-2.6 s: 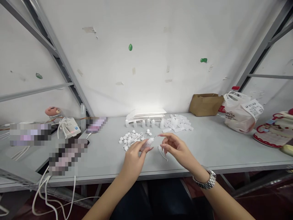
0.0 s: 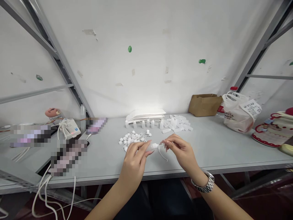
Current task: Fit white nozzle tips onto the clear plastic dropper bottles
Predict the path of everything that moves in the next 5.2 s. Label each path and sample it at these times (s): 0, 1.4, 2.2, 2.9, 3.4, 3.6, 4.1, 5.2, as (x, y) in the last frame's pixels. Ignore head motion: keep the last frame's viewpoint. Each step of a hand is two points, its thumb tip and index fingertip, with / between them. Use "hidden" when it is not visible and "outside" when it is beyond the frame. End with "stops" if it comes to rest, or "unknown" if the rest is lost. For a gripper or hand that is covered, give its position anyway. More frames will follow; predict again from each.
clear bottle with white nozzle: (152, 147) (152, 146) (152, 147) (154, 149) (156, 147) (156, 148) (148, 122) (167, 125)
left hand: (146, 150)/(155, 141) (148, 149)/(153, 141) (147, 149)/(154, 142) (149, 152)/(157, 144) (152, 151)/(156, 143) (153, 152)/(158, 143) (137, 139)/(134, 129) (130, 139)/(129, 136)
right hand: (165, 141)/(163, 145) (162, 140)/(161, 146) (162, 140)/(161, 146) (162, 144)/(163, 152) (169, 136)/(167, 144) (167, 139)/(167, 145) (148, 120)/(150, 123) (170, 126)/(166, 126)

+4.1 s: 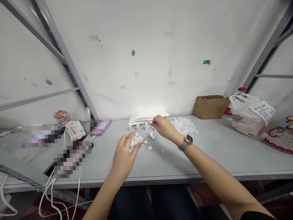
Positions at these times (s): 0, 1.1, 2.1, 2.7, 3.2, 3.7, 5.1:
clear bottle with white nozzle: (152, 125) (170, 128) (148, 127) (129, 122) hidden hidden (122, 129)
left hand: (140, 142)/(137, 132) (133, 142)/(132, 138) (127, 140)/(127, 137) (129, 143)/(129, 139) (130, 145)/(130, 141) (131, 145)/(131, 142) (135, 147)/(134, 144)
right hand: (152, 123)/(153, 126) (174, 129)/(170, 128) (147, 130)/(148, 127) (128, 125)/(128, 122) (121, 130)/(120, 126) unknown

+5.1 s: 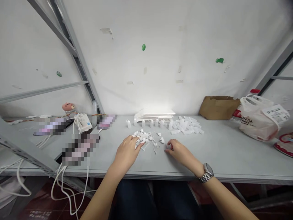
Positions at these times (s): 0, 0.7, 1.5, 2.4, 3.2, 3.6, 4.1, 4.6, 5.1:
white nozzle tip with thin tube: (167, 147) (160, 144) (154, 143) (154, 142) (159, 142) (160, 143) (162, 140) (159, 142) (161, 144)
clear plastic dropper bottle: hidden hidden (174, 131) (178, 144) (166, 145) (164, 147) (166, 146) (163, 146) (165, 148)
left hand: (142, 142)/(140, 140) (165, 149)/(163, 142) (157, 140)/(156, 140) (156, 141)/(156, 140) (157, 145)/(161, 139) (160, 146)/(160, 143) (158, 147)/(160, 141) (153, 150)/(159, 146) (151, 152)/(161, 150)
right hand: (168, 149)/(168, 147) (161, 143)/(160, 146) (180, 132)/(174, 131) (174, 147)/(174, 145) (165, 148)/(162, 143) (165, 149)/(161, 150) (169, 143)/(163, 151) (165, 145)/(162, 151) (168, 145)/(168, 156)

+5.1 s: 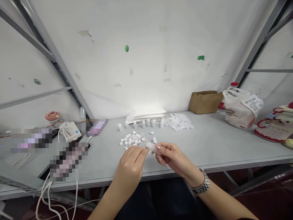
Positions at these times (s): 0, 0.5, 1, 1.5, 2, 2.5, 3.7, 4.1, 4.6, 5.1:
white nozzle tip with thin tube: (147, 145) (148, 148) (150, 151) (151, 154) (149, 156) (149, 160) (143, 152) (141, 148) (143, 149) (144, 152)
clear plastic dropper bottle: (153, 148) (156, 149) (158, 150) (158, 156) (157, 157) (157, 161) (152, 158) (149, 153) (152, 154) (153, 157)
left hand: (140, 154)/(150, 151) (142, 158)/(152, 154) (149, 161)/(156, 158) (152, 162)/(151, 150) (151, 158)/(150, 153) (154, 162)/(154, 156) (144, 151)/(149, 149) (142, 147)/(147, 145) (139, 147)/(145, 143) (144, 148)/(150, 150)
right hand: (156, 145)/(157, 156) (157, 149)/(155, 154) (158, 148)/(157, 154) (162, 149)/(161, 165) (159, 151)/(154, 163) (159, 153)/(158, 169) (154, 164)/(155, 162) (153, 152)/(151, 158) (153, 159)/(152, 154) (153, 162)/(153, 161)

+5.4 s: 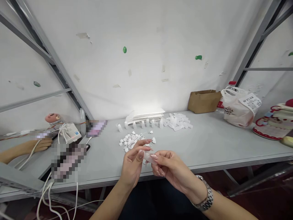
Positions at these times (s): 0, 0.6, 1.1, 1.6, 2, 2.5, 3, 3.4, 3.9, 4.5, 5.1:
white nozzle tip with thin tube: (143, 154) (142, 151) (143, 148) (143, 150) (142, 151) (142, 149) (142, 148) (141, 149) (141, 150) (143, 147) (143, 151)
clear plastic dropper bottle: (149, 158) (149, 155) (149, 155) (149, 153) (149, 157) (148, 153) (148, 154) (148, 154) (148, 154) (151, 151) (151, 157)
left hand: (143, 150)/(149, 150) (140, 146)/(148, 148) (142, 146)/(152, 144) (143, 147)/(147, 147) (141, 149)/(148, 154) (141, 147)/(148, 147) (141, 147)/(145, 144) (140, 146)/(142, 147) (141, 148)/(146, 149) (141, 145)/(147, 142) (146, 149)/(150, 149)
right hand: (153, 155)/(156, 166) (149, 158)/(147, 157) (153, 152)/(155, 163) (150, 152)/(150, 163) (152, 153)/(151, 164) (151, 152)/(152, 164) (151, 152)/(153, 167) (150, 151)/(146, 164) (150, 154)/(147, 164) (151, 155)/(148, 151) (153, 163)/(149, 154)

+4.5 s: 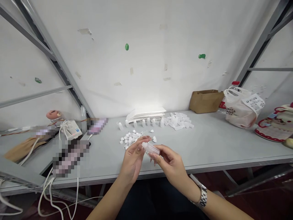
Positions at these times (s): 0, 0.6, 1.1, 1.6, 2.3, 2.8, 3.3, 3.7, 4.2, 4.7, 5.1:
white nozzle tip with thin tube: (144, 145) (144, 150) (143, 149) (145, 147) (143, 151) (140, 149) (140, 151) (140, 149) (142, 145) (143, 145) (136, 138)
clear plastic dropper bottle: (152, 150) (152, 156) (151, 155) (153, 152) (149, 158) (147, 156) (149, 157) (149, 154) (149, 151) (149, 151) (143, 143)
left hand: (142, 144)/(148, 141) (148, 148)/(151, 148) (146, 146)/(150, 147) (141, 148)/(151, 142) (147, 150)/(151, 153) (142, 145)/(148, 146) (144, 150)/(150, 150) (147, 150)/(151, 146) (150, 147)/(150, 142) (151, 148)/(152, 142) (139, 139)/(143, 137)
right hand: (152, 154)/(149, 150) (154, 162)/(150, 153) (152, 160)/(149, 152) (152, 156)/(150, 159) (150, 160)/(153, 173) (150, 155)/(145, 160) (151, 157)/(149, 159) (153, 150)/(154, 161) (153, 146)/(152, 159) (153, 150)/(151, 159) (155, 141)/(150, 148)

